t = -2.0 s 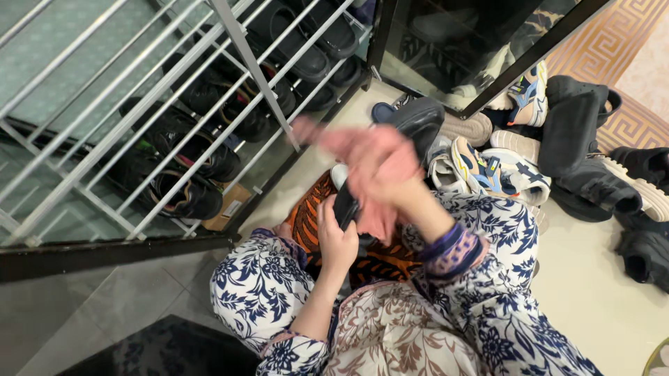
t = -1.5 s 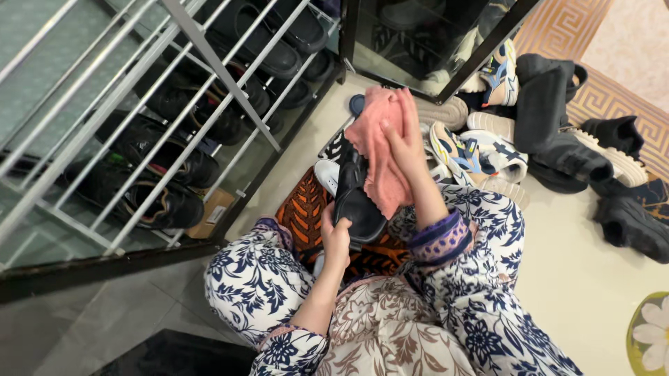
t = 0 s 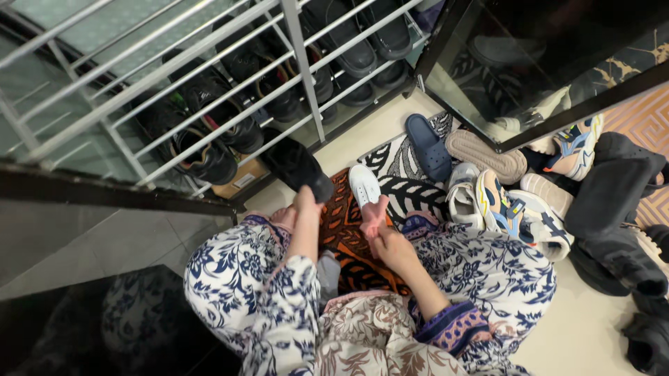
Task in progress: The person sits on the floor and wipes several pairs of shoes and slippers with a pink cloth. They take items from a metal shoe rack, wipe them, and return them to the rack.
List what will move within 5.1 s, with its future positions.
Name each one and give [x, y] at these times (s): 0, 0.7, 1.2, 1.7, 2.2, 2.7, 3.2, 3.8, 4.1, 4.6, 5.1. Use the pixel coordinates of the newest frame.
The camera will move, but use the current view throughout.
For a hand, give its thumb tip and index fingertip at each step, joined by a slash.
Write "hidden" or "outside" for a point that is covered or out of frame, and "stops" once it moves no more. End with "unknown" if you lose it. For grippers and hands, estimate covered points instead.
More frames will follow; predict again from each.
pink cloth: [373, 216] [364, 189] [377, 193] [402, 188] [462, 158] [480, 155] [484, 192] [416, 225] [436, 212] [371, 246] [482, 215]
black leather loafer: [323, 110] [323, 110] [334, 108] [486, 198] [504, 319] outside hidden hidden hidden hidden hidden
left hand: [308, 186]/[307, 185] [347, 178]/[344, 174] [335, 134]/[331, 131] [371, 168]/[365, 171] [388, 326]/[362, 322] [406, 359]/[381, 351] [408, 283]/[397, 277] [365, 234]/[357, 207] [371, 237]/[341, 220] [387, 240]/[377, 211] [343, 223]/[323, 202]
right hand: [377, 236]/[379, 234] [375, 202]/[369, 198] [391, 197]/[382, 196] [409, 199]/[401, 192] [471, 156]/[465, 140] [447, 174]/[445, 146] [453, 210]/[467, 220] [356, 282]/[356, 263] [441, 211]/[441, 193] [371, 283]/[368, 276] [501, 215]/[494, 196]

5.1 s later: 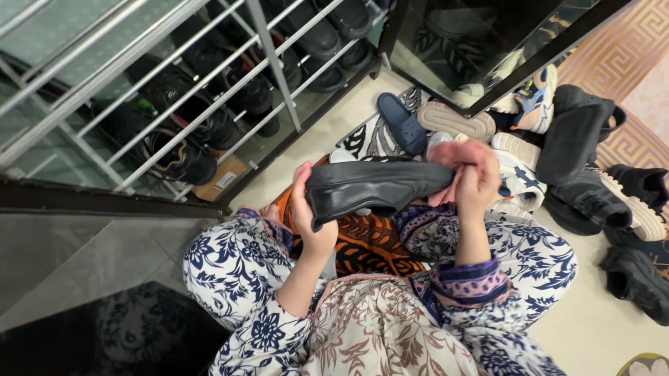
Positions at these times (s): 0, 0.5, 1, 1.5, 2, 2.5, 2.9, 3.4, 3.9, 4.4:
pink cloth: [452, 165] [475, 105] [408, 135] [342, 220] [457, 173] [381, 226] [378, 219] [373, 215] [369, 211] [365, 207]
black leather loafer: [376, 186] [383, 172] [382, 150] [344, 124] [345, 147] [364, 142] [352, 143] [323, 121] [314, 101] hidden
left hand: [329, 188]/[307, 168] [328, 202]/[301, 174] [351, 215]/[340, 189] [334, 195]/[368, 187] [368, 207]/[390, 206] [346, 204]/[332, 194] [353, 188]/[336, 185] [337, 141]/[329, 153] [308, 98]/[304, 102] [336, 83]/[327, 78]
right hand: [468, 162]/[459, 146] [466, 114]/[454, 114] [402, 134]/[399, 113] [353, 226]/[344, 218] [454, 137]/[447, 140] [376, 217]/[376, 218] [372, 208]/[370, 209] [365, 201]/[363, 198] stops

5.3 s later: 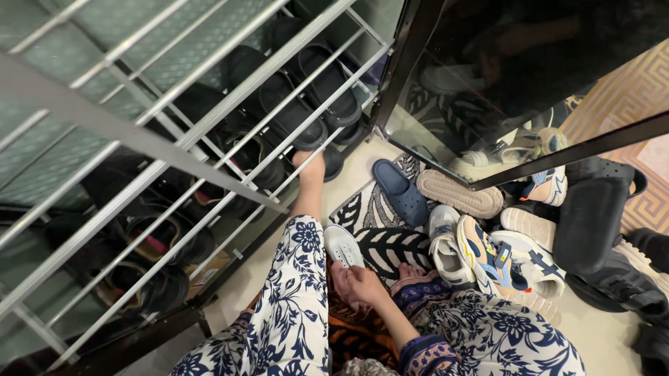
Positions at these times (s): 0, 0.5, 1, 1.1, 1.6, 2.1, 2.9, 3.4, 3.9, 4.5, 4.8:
pink cloth: [345, 282] [381, 264] [400, 287] [398, 297] outside [437, 352] outside [349, 316] [415, 337] [391, 255] [360, 324]
black slide slipper: [322, 159] [351, 214] [322, 366] outside outside outside outside outside outside outside [299, 362]
left hand: [321, 145]/[318, 149] [335, 196]/[334, 199] [360, 309]/[363, 280] [360, 325]/[364, 295] [395, 369]/[399, 326] [407, 367]/[410, 347] [358, 328]/[356, 287] [367, 344]/[362, 295] [355, 344]/[363, 315] [353, 326]/[358, 303] [269, 290]/[290, 255]
right hand: [348, 274]/[347, 273] [416, 279]/[399, 268] [400, 305]/[402, 273] [399, 309]/[393, 288] [477, 366]/[446, 336] outside/[401, 347] outside [365, 321]/[367, 302] [408, 353]/[402, 330] [399, 272]/[416, 246] [365, 337]/[369, 314]

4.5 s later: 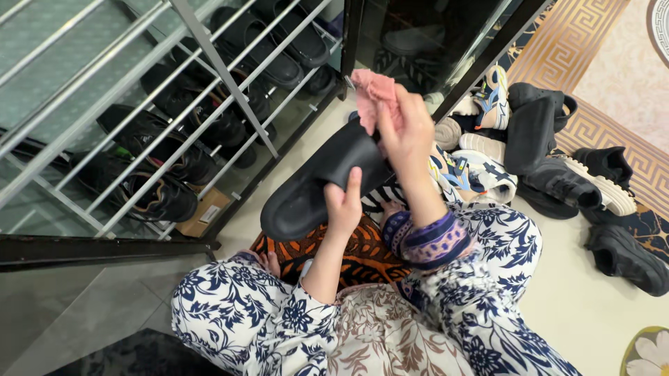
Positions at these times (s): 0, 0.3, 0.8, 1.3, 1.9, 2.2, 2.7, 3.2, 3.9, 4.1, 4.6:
pink cloth: [374, 97] [361, 164] [337, 150] [337, 164] [348, 166] [395, 199] [401, 179] [404, 125] [418, 165] [395, 182] [358, 178]
black slide slipper: [326, 180] [323, 141] [350, 139] [338, 128] [323, 132] [338, 145] [358, 168] [379, 174] [326, 139] [319, 141] [337, 134]
left hand: [357, 172]/[360, 165] [298, 152]/[309, 137] [339, 152]/[352, 133] [287, 150]/[329, 131] [296, 150]/[313, 125] [296, 148]/[318, 138] [381, 220]/[370, 193] [395, 202]/[382, 210] [340, 171]/[270, 177] [304, 164]/[321, 144] [320, 158]/[333, 141]
right hand: [380, 108]/[389, 87] [365, 173]/[366, 156] [336, 162]/[328, 158] [348, 189]/[341, 177] [347, 192]/[340, 179] [412, 181]/[399, 185] [401, 186]/[404, 160] [399, 128]/[407, 119] [410, 161]/[420, 139] [391, 176]/[402, 153] [365, 203]/[349, 176]

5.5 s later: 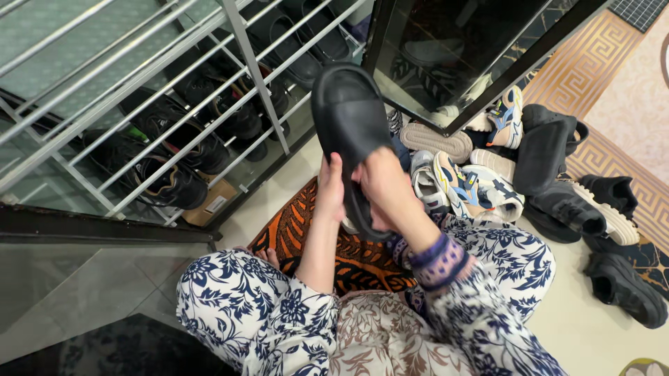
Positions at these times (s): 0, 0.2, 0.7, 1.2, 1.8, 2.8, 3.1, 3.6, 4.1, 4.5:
pink cloth: [366, 175] [341, 179] [410, 154] [397, 180] [425, 115] [415, 127] [353, 107] [379, 109] [368, 96] [441, 153]
black slide slipper: [353, 136] [327, 136] [341, 133] [352, 129] [387, 173] [333, 141] [356, 164] [358, 159] [352, 152] [343, 151]
left hand: [333, 154]/[337, 136] [305, 159]/[325, 139] [339, 154]/[319, 124] [372, 166]/[340, 129] [379, 185]/[369, 141] [329, 169]/[302, 130] [346, 180]/[337, 145] [358, 182]/[336, 146] [351, 176]/[331, 143] [320, 149]/[334, 145]
right hand: [356, 162]/[356, 153] [345, 178]/[340, 168] [395, 181]/[389, 164] [366, 168]/[363, 143] [432, 127]/[428, 105] [441, 120]/[428, 111] [373, 123]/[352, 101] [380, 109]/[382, 96] [379, 98]/[386, 90] [441, 158]/[425, 157]

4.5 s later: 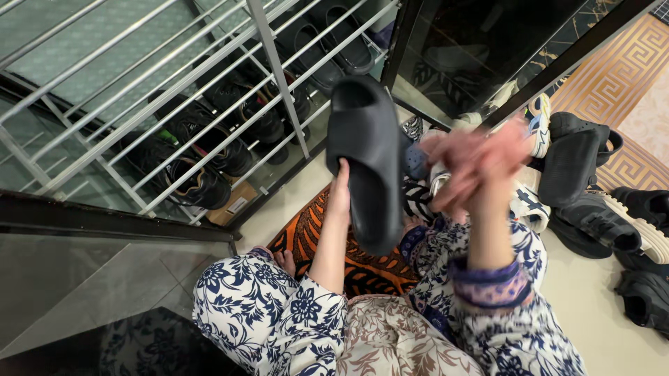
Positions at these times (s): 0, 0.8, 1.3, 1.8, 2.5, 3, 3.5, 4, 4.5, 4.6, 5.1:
pink cloth: [470, 162] [432, 151] [395, 184] [374, 119] [394, 142] [478, 160] [405, 171] [413, 157] [418, 162] [416, 153] [416, 156]
black slide slipper: [366, 159] [386, 165] [349, 180] [343, 160] [367, 197] [366, 235] hidden hidden hidden hidden hidden
black slide slipper: [361, 84] [361, 84] [361, 84] [361, 84] [367, 106] [416, 172] [403, 134] [405, 123] [421, 111] [405, 108] [414, 88]
left hand: [344, 157]/[357, 153] [373, 161]/[374, 152] [335, 178]/[330, 183] [335, 160]/[318, 158] [365, 195]/[351, 182] [373, 194]/[374, 179] [379, 181]/[376, 171] [381, 181]/[374, 167] [389, 174]/[379, 159] [378, 171]/[372, 161] [382, 153]/[372, 143]
right hand: [470, 167]/[453, 166] [402, 157]/[398, 153] [388, 175]/[381, 174] [377, 106]/[382, 101] [400, 121]/[397, 128] [479, 136]/[481, 135] [391, 199]/[387, 164] [385, 186]/[381, 161] [398, 147]/[393, 124] [386, 185]/[378, 162] [404, 185]/[405, 151]

